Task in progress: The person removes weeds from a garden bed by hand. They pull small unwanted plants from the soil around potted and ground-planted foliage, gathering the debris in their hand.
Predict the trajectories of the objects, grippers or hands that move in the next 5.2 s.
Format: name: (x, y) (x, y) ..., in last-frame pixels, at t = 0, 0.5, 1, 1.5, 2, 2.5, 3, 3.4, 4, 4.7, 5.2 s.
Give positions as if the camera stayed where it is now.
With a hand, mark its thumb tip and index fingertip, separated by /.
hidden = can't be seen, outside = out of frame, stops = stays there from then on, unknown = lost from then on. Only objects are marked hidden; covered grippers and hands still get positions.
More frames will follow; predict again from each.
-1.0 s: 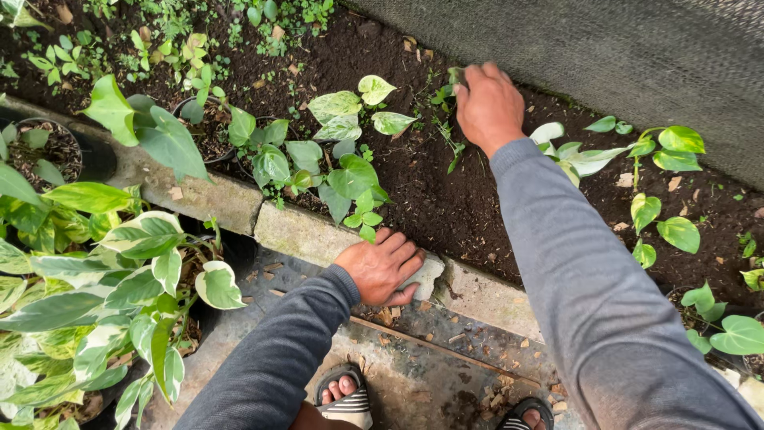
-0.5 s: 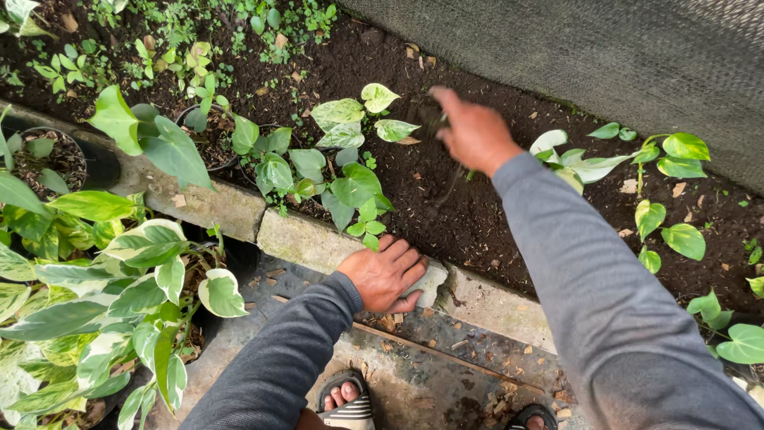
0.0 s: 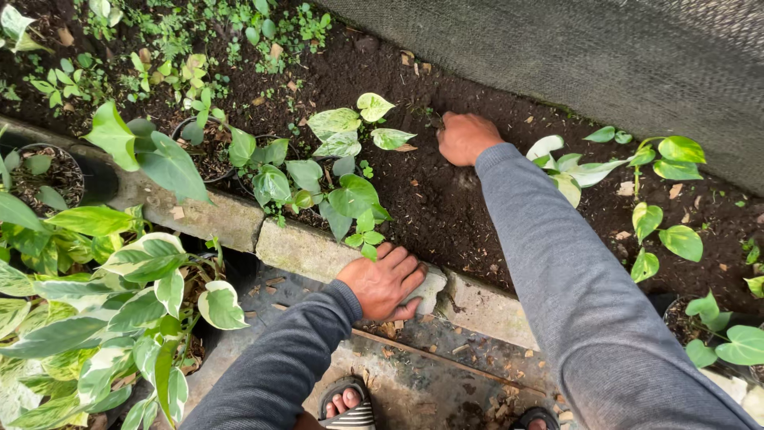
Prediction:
bunch of small green weeds: (437, 122) (442, 105) (437, 109) (466, 150) (443, 140) hidden hidden hidden hidden hidden hidden
left hand: (416, 303)/(419, 271) (416, 299)/(417, 268) (409, 306)/(412, 273) (412, 304)/(414, 272) (419, 300)/(420, 268) (423, 300)/(423, 270) (427, 299)/(426, 268) (429, 301)/(431, 268) (431, 295)/(430, 265) stops
right hand: (443, 137)/(452, 127) (444, 117)/(457, 92) (446, 130)/(444, 127) (458, 124)/(453, 121) (465, 127)/(467, 102) (457, 155)/(455, 151) (438, 190)/(461, 150) (442, 154)/(452, 102) (383, 168)/(385, 151) (383, 146)/(384, 137) (375, 178)/(372, 154)

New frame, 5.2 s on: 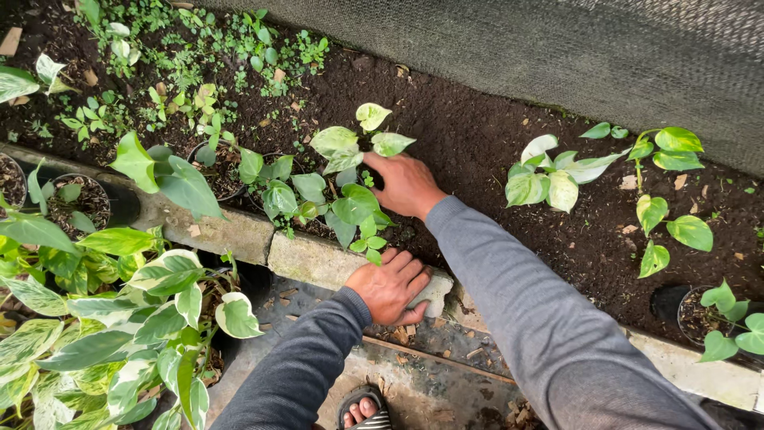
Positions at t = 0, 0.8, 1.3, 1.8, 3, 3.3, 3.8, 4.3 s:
small potted plant with green heart-shaped leaves: (343, 210) (343, 210) (343, 210) (343, 210) (332, 208) (339, 208) (443, 214) (433, 240)
left hand: (424, 304)/(421, 275) (422, 301)/(422, 267) (423, 300)/(424, 269) (424, 298)/(427, 265) (423, 299)/(424, 268) (422, 302)/(424, 268) (428, 282)/(420, 257) (428, 277)/(427, 237)
right hand: (373, 190)/(369, 167) (410, 238)/(397, 219) (440, 211)/(437, 175) (405, 224)/(400, 214) (391, 194)/(383, 188) (389, 208)/(383, 193) (483, 205)/(474, 198) (475, 225)/(472, 210)

